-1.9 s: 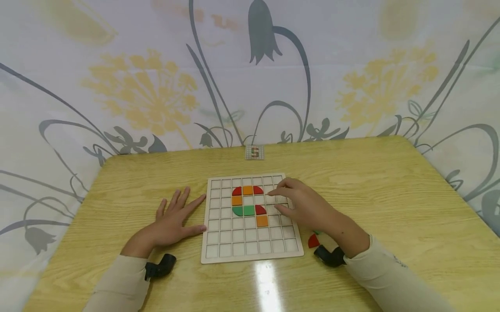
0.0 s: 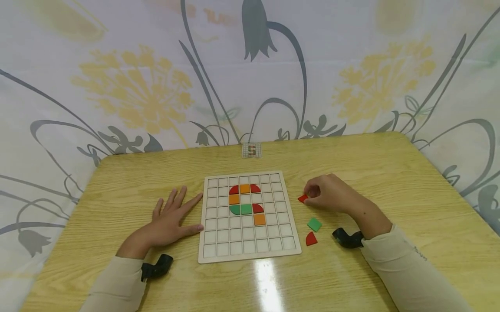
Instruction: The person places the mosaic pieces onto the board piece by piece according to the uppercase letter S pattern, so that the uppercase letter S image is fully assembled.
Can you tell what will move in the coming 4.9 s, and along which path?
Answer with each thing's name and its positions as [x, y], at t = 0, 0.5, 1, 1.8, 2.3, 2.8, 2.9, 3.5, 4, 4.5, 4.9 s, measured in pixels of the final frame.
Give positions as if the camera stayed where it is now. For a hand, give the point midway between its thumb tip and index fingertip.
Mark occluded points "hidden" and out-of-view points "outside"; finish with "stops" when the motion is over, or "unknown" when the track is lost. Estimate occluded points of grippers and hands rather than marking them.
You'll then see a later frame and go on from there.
red quarter-circle tile: [302, 198] [302, 198] [301, 198] [297, 199] [292, 200] [281, 208] [277, 210] [265, 221] [263, 230] stops
right hand: [306, 200] [305, 199] [303, 198] [300, 199] [292, 201] [280, 208] [278, 209] [265, 221] [262, 229] stops

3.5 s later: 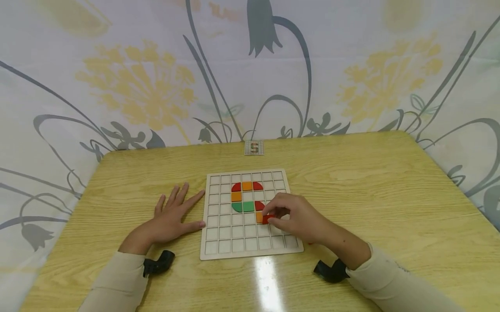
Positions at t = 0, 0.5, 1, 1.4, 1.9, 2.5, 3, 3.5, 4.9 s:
red quarter-circle tile: [267, 219] [265, 228] [264, 229] stops
right hand: [267, 219] [264, 227] [264, 227] [263, 228] [261, 228] [262, 228] [265, 223] [292, 209] [314, 226]

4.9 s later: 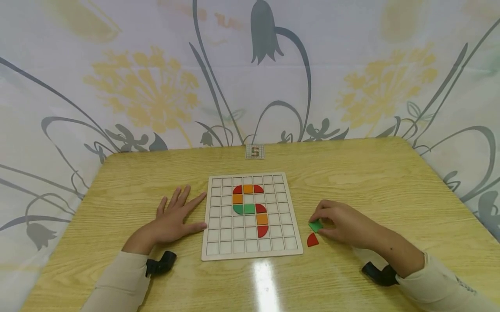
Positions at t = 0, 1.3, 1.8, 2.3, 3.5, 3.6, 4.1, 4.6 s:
green square tile: [316, 225] [269, 218] [254, 221] [249, 224] [250, 231] stops
right hand: [314, 228] [268, 221] [252, 223] [246, 227] [248, 233] [248, 233] [249, 234] [261, 219]

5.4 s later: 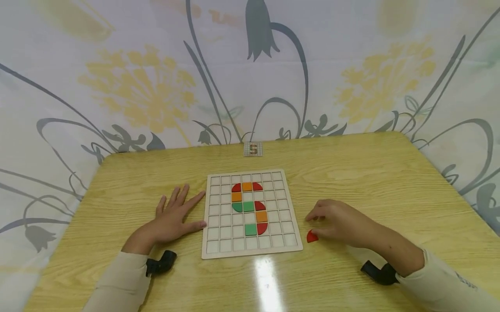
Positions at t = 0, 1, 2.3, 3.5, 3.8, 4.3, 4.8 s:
red quarter-circle tile: [312, 237] [311, 236] [280, 223] [241, 227] stops
right hand: [309, 226] [312, 236] [282, 224] [242, 227] stops

